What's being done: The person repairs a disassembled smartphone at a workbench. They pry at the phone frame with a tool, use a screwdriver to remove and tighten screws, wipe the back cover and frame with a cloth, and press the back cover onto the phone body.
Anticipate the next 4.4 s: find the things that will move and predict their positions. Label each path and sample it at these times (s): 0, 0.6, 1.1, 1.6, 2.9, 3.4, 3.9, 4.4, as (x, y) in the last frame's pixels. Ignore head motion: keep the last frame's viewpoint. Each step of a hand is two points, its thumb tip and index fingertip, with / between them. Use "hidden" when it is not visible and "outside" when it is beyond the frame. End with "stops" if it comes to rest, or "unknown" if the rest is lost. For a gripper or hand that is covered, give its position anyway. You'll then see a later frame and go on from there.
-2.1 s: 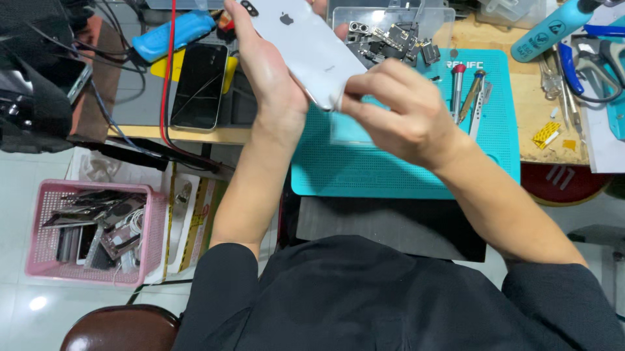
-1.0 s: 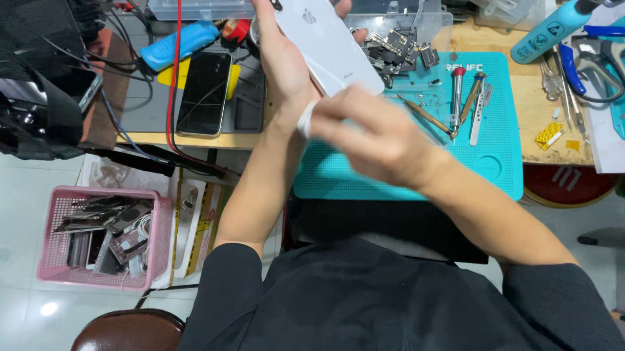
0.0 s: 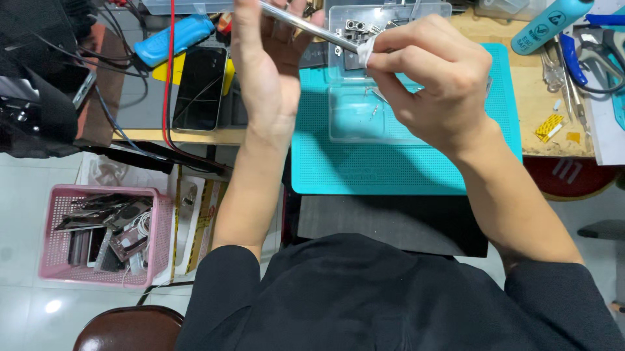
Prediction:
white phone back housing: (311, 27) (310, 43) (378, 62) (349, 52) (458, 71) (407, 42) (375, 53) (348, 48)
small white cloth: (366, 52) (372, 46) (374, 54) (375, 63) hidden (455, 45) (413, 37) (415, 46)
left hand: (243, 7)/(271, 4) (223, 3)/outside (393, 127)/(373, 5) (385, 99)/outside (464, 8)/(478, 3) (400, 5)/outside (363, 63)/outside (330, 57)/(337, 17)
right hand: (371, 60)/(378, 65) (383, 53)/(383, 41) (392, 37)/(399, 13) (395, 66)/(386, 65) (514, 48)/(517, 56) (450, 59)/(458, 50) (412, 41)/(414, 30) (424, 49)/(426, 33)

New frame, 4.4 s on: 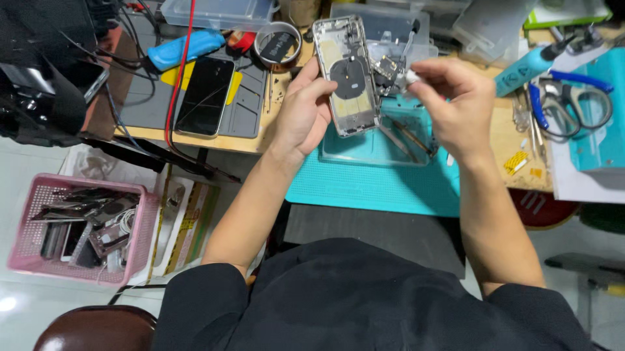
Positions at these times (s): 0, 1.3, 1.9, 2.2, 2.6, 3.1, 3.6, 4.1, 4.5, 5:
white phone back housing: (348, 75) (371, 69) (366, 78) (364, 82) (337, 65) (357, 79) (357, 77) (354, 69) (340, 67) (342, 70)
small white cloth: (408, 80) (369, 78) (375, 81) (375, 83) (413, 95) (371, 72) (365, 70) (347, 84) (395, 86) (395, 92)
left hand: (331, 81)/(340, 47) (346, 65)/(364, 47) (339, 63)/(359, 49) (336, 66)/(357, 56) (303, 54)/(328, 40) (326, 63)/(345, 46) (332, 67)/(351, 45) (334, 70)/(352, 49) (301, 55)/(329, 43) (304, 59)/(327, 36)
right hand: (415, 84)/(418, 70) (373, 85)/(369, 76) (382, 85)/(379, 79) (380, 84)/(378, 80) (431, 85)/(431, 84) (376, 90)/(372, 83) (366, 89)/(362, 82) (355, 85)/(351, 78) (407, 94)/(406, 91) (410, 96)/(407, 84)

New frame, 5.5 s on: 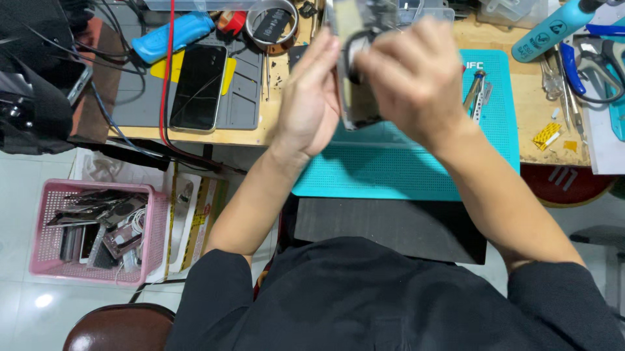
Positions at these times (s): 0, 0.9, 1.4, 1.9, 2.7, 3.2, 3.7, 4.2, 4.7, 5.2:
white phone back housing: (353, 54) (352, 43) (355, 45) (358, 47) (341, 43) (343, 57) (337, 48) (335, 46) (339, 50) (343, 53)
small white cloth: (357, 51) (352, 71) (368, 40) (373, 25) (374, 77) (362, 31) (349, 63) (372, 58) (351, 55) (359, 34)
left hand: (330, 44)/(349, 22) (320, 36)/(338, 18) (327, 39)/(342, 16) (337, 50)/(350, 26) (297, 34)/(319, 16) (300, 40)/(322, 21) (304, 38)/(324, 25) (290, 37)/(313, 18) (306, 46)/(324, 30) (314, 53)/(331, 32)
right hand: (369, 68)/(359, 58) (373, 72)/(365, 66) (382, 55)/(375, 49) (375, 47)/(368, 38) (397, 55)/(391, 51) (372, 63)/(366, 49) (363, 76)/(347, 57) (388, 68)/(382, 62) (362, 84)/(351, 71) (360, 59)/(351, 48)

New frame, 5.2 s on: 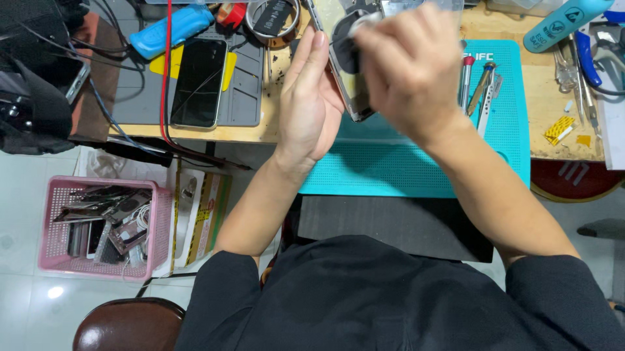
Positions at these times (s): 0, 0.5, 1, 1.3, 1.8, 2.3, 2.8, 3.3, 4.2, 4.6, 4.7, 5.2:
white phone back housing: (347, 44) (347, 37) (335, 39) (351, 45) (432, 65) (422, 64) (419, 83) (414, 90) (341, 88) (346, 86) (349, 81) (369, 84)
small white cloth: (364, 23) (350, 53) (416, 34) (473, 39) (516, 80) (520, 78) stops
left hand: (317, 43)/(335, 22) (310, 36)/(329, 15) (290, 31)/(312, 12) (308, 27)/(338, 6) (412, 68)/(432, 21) (414, 72)/(410, 22) (413, 90)/(417, 67) (403, 77)/(400, 73) (328, 65)/(324, 44) (330, 60)/(329, 42) (328, 56)/(329, 40) (358, 61)/(353, 39)
right hand: (365, 50)/(355, 38) (370, 65)/(360, 54) (426, 29)/(420, 22) (495, 30)/(484, 28) (536, 71)/(540, 62) (434, 97)/(432, 83) (425, 88)/(433, 91) (422, 93)/(427, 97) (544, 30)/(499, 12) (529, 29)/(518, 54) (568, 23)/(531, 48) (542, 37)/(537, 29)

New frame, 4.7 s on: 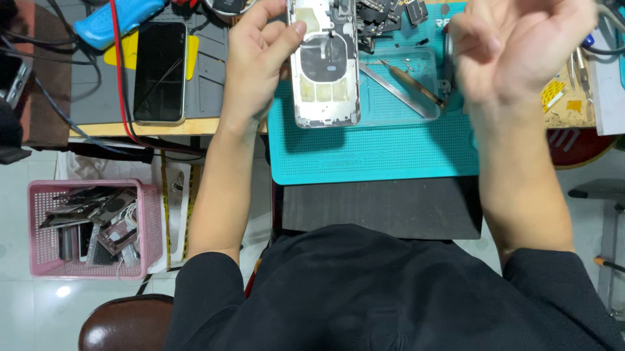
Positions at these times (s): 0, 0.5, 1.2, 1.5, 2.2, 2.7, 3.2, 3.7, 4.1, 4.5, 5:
white phone back housing: (324, 56) (348, 58) (310, 43) (262, 39) (300, 43) (315, 49) (331, 38) stops
brass screwdriver: (415, 85) (415, 85) (415, 85) (415, 85) (441, 63) (426, 70) (328, 87) (321, 81) (320, 84) (320, 82) (322, 75)
left hand: (299, 28)/(299, 10) (333, 32)/(326, 8) (281, 26)/(276, 7) (221, 12)/outside (248, 12)/outside (264, 11)/outside (272, 21)/(297, 2) (272, 21)/(299, 9) (266, 22)/(293, 3) (265, 22)/(295, 7) (266, 23)/(299, 5)
right hand: outside/(518, 4) outside (402, 10)/outside (403, 66)/(406, 54) (433, 69)/(422, 52) (424, 75)/(400, 48) (342, 92)/(337, 82) (337, 83)/(334, 78) (339, 91)/(331, 80) (338, 87)/(332, 77) (341, 79)/(335, 70)

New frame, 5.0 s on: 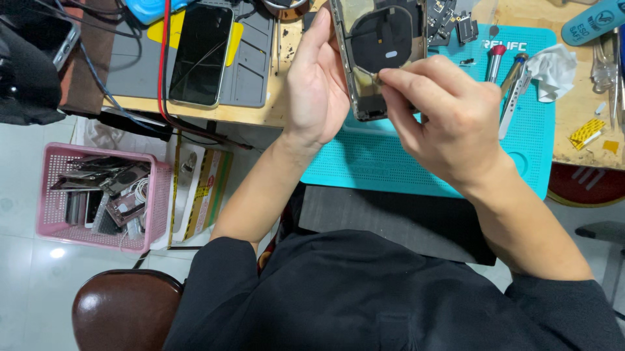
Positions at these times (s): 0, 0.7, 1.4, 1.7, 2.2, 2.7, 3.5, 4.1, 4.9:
white phone back housing: (381, 43) (385, 52) (397, 54) (395, 60) (403, 64) (400, 64) (385, 58) (374, 53) (373, 54)
brass screwdriver: (377, 80) (500, 8) (499, 22) (494, 29) (482, 31) (480, 37) (489, 40) (478, 56) (432, 129)
left hand: (318, 19)/(354, 5) (334, 36)/(362, 0) (378, 61)/(362, 1) (375, 75)/outside (396, 85)/outside (396, 86)/outside (349, 43)/(363, 4) (319, 25)/(383, 32) (316, 36)/(403, 28)
right hand: (387, 86)/(385, 76) (496, 29)/(488, 10) (436, 56)/(483, 68) (432, 62)/(480, 71) (428, 62)/(473, 75) (422, 82)/(472, 76) (436, 87)/(481, 84) (422, 98)/(464, 95) (413, 136)/(415, 120)

